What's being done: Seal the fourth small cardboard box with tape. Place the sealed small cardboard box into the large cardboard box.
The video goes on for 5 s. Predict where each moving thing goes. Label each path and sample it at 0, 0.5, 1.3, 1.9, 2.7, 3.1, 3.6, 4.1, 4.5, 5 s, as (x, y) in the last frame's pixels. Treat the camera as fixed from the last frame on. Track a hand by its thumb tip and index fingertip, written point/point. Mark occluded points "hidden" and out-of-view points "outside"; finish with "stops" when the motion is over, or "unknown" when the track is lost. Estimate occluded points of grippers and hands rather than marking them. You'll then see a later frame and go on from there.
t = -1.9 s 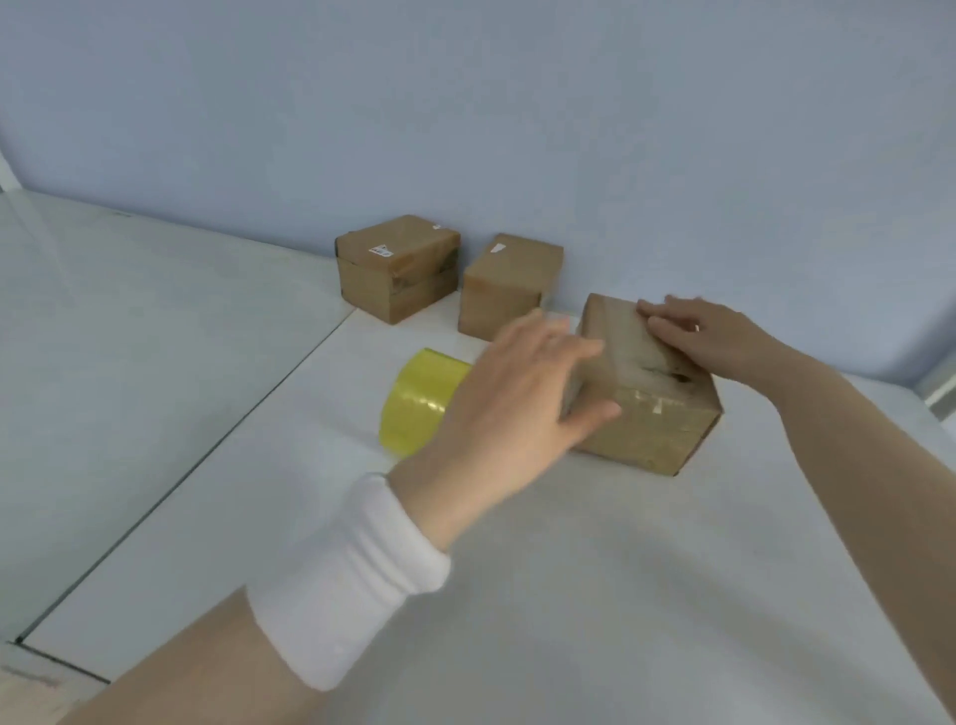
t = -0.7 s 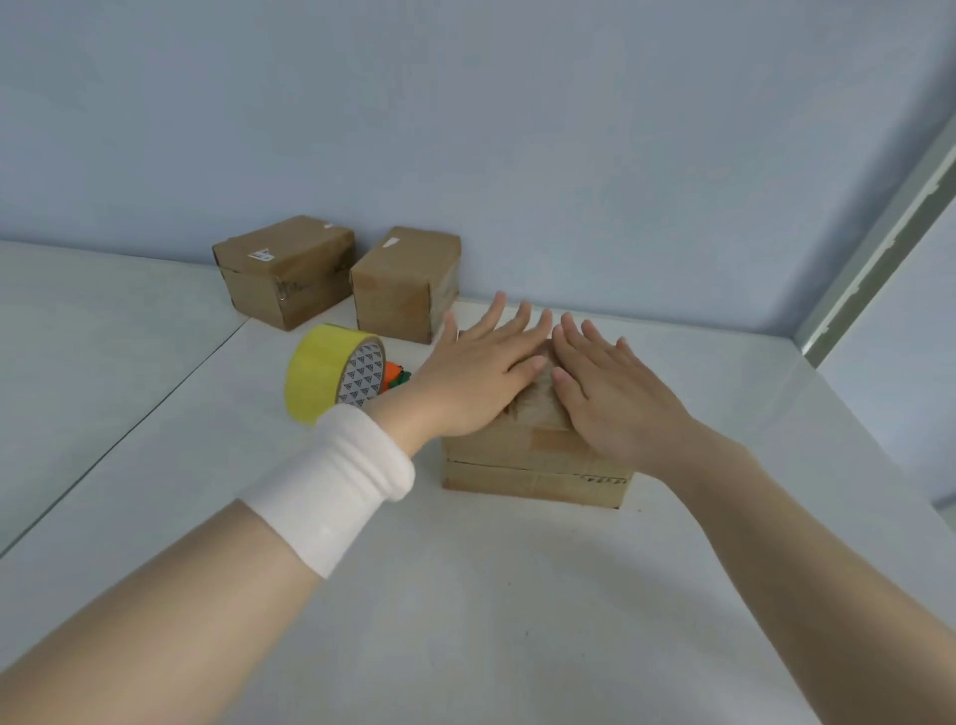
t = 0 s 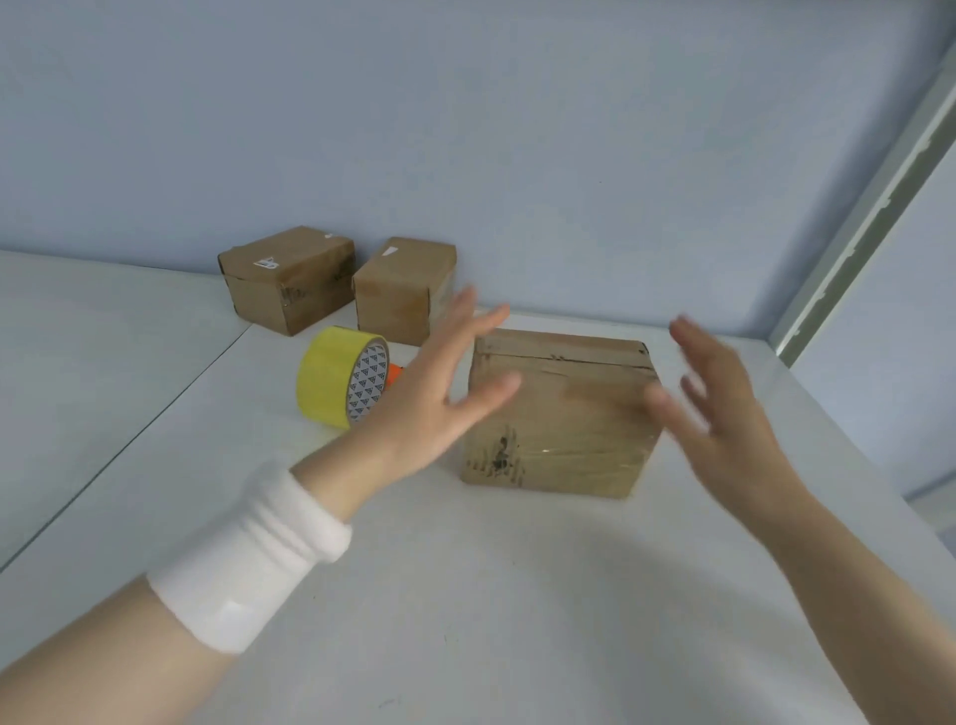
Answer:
small taped cardboard box: (560, 414) (557, 421) (558, 462) (560, 463) outside hidden outside outside outside outside
left hand: (522, 374)/(519, 295) (567, 342)/(569, 309) (451, 392)/(428, 332) (486, 391)/(494, 391) outside/(801, 703) unknown
right hand: (643, 390)/(660, 315) (579, 350)/(576, 313) (674, 449)/(670, 391) (639, 415)/(597, 415) unknown

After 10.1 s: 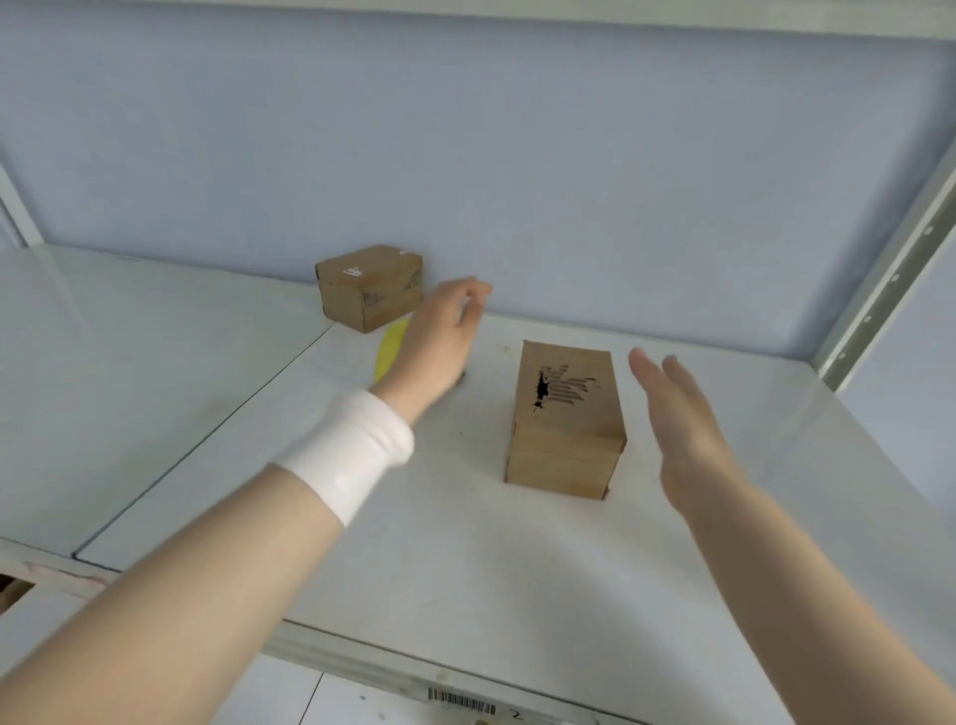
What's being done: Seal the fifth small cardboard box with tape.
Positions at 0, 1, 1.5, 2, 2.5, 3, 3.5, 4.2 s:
yellow tape roll: (394, 350) (386, 411) (448, 344) (537, 341) (565, 334) (599, 368) (580, 348) (566, 327)
orange carrot-shaped cutter: hidden (408, 340) (482, 277) (683, 270) (688, 444) (636, 469) stops
left hand: (475, 289)/(487, 282) (383, 349)/(391, 350) (460, 285)/(444, 299) (539, 263)/(525, 281) (560, 257)/(558, 262) (593, 297)/(583, 270) (568, 291)/(564, 298) (549, 327)/(549, 333)
right hand: (632, 346)/(663, 347) (391, 339)/(396, 315) (485, 255)/(472, 254) (699, 253)/(683, 262) (684, 411)/(671, 420) (664, 410)/(658, 410) (577, 306)/(562, 329) (566, 306)/(558, 336)

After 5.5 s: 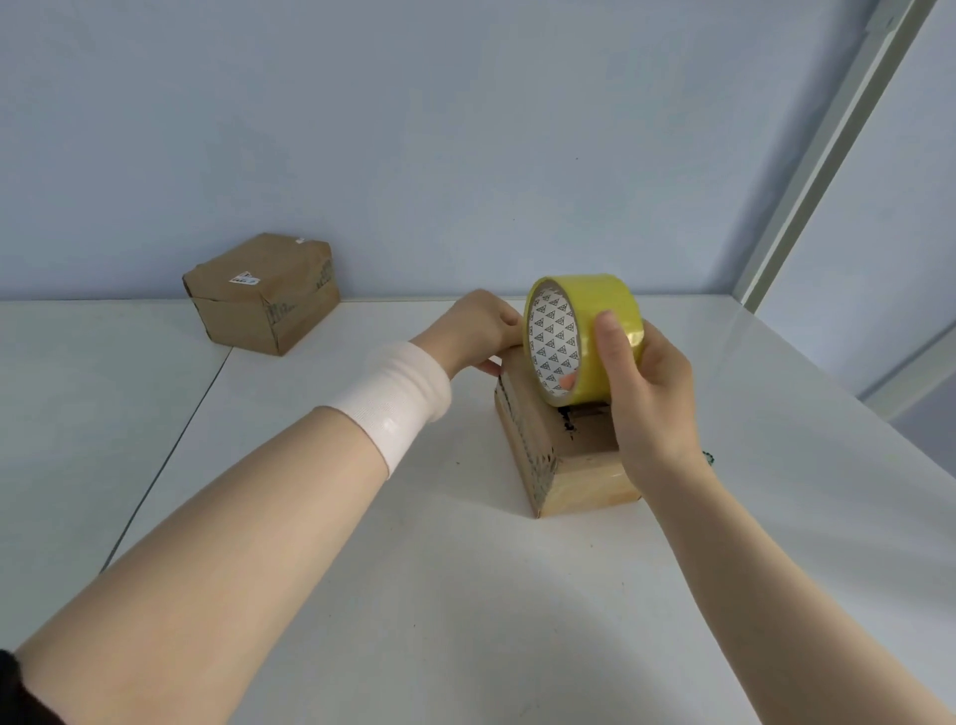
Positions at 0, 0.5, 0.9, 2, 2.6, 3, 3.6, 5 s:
small cardboard box with black print: (572, 433) (568, 434) (581, 413) (564, 374) (562, 367) (577, 366) (562, 347) (559, 325)
yellow tape roll: (583, 339) (593, 357) (631, 547) (579, 458) (582, 455) (581, 458) (589, 259) (575, 369)
left hand: (525, 331)/(525, 347) (523, 339)/(532, 348) (558, 328)/(540, 336) (608, 367)/(604, 314) (606, 376)/(608, 318) (571, 379)/(587, 325) (529, 257)/(544, 297) (510, 259)/(505, 278)
right hand: (602, 308)/(576, 335) (588, 321)/(580, 356) (616, 497)/(613, 534) (565, 415)/(560, 431) (560, 456)/(558, 452) (555, 466)/(555, 460) (596, 223)/(561, 270) (570, 387)/(564, 378)

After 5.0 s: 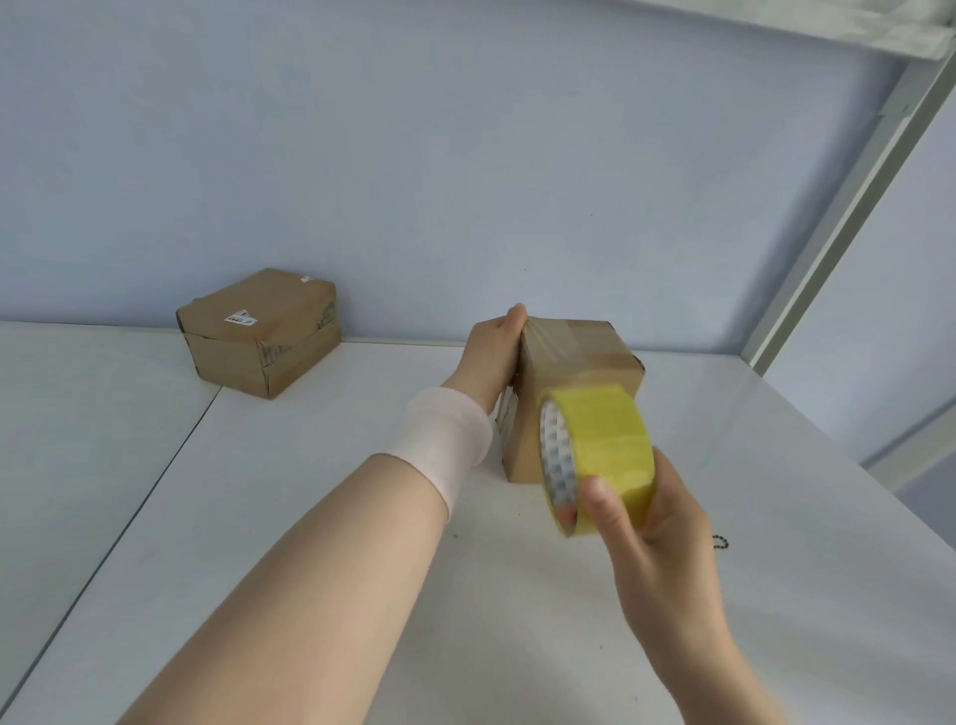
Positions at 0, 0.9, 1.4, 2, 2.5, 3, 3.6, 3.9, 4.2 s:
small cardboard box with black print: (571, 389) (562, 457) (561, 464) (566, 447) (583, 454) (562, 435) (561, 428) stops
yellow tape roll: (596, 457) (564, 366) (578, 400) (616, 578) (619, 581) (616, 372) (607, 354) (599, 324) (597, 323)
left hand: (521, 314)/(515, 334) (520, 355)/(535, 378) (514, 364)/(518, 385) (512, 356)/(533, 375) (569, 462)/(585, 413) (533, 339)/(537, 377) (537, 326)/(544, 351) (529, 297)/(581, 328) (571, 389)/(543, 332)
right hand: (591, 481)/(581, 464) (581, 352)/(550, 366) (584, 390)/(568, 401) (601, 561)/(603, 561) (603, 558)/(599, 556) (630, 315)/(586, 363) (624, 326)/(586, 354) (613, 320)/(572, 349) (612, 296)/(591, 331)

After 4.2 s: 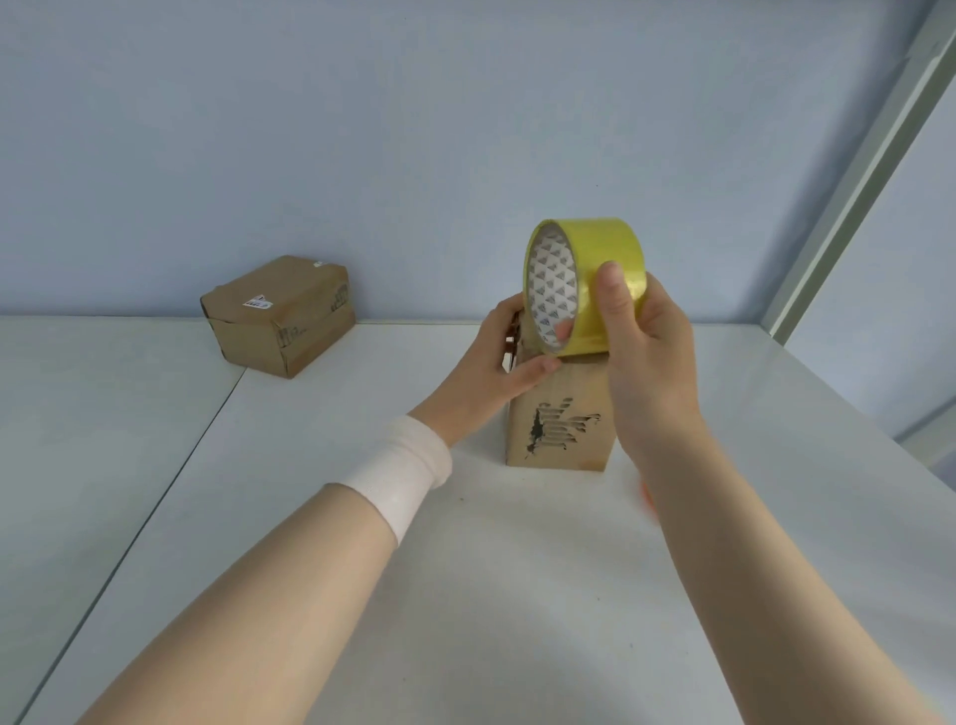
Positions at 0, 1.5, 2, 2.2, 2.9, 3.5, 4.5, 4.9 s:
small cardboard box with black print: (563, 392) (554, 420) (556, 418) (551, 405) (554, 400) (555, 377) (558, 371) (552, 382)
yellow tape roll: (584, 287) (544, 304) (589, 363) (622, 467) (613, 487) (590, 267) (611, 445) (626, 347)
left hand: (567, 356)/(543, 303) (499, 324)/(523, 344) (499, 326)/(521, 352) (499, 326)/(514, 354) (557, 428)/(566, 356) (530, 299)/(533, 308) (517, 275)/(520, 280) (537, 308)/(533, 309)
right hand: (596, 259)/(578, 295) (537, 306)/(542, 315) (600, 326)/(576, 369) (621, 409)/(621, 463) (616, 434)/(597, 467) (598, 235)/(579, 265) (597, 419)/(592, 448) (619, 325)/(594, 317)

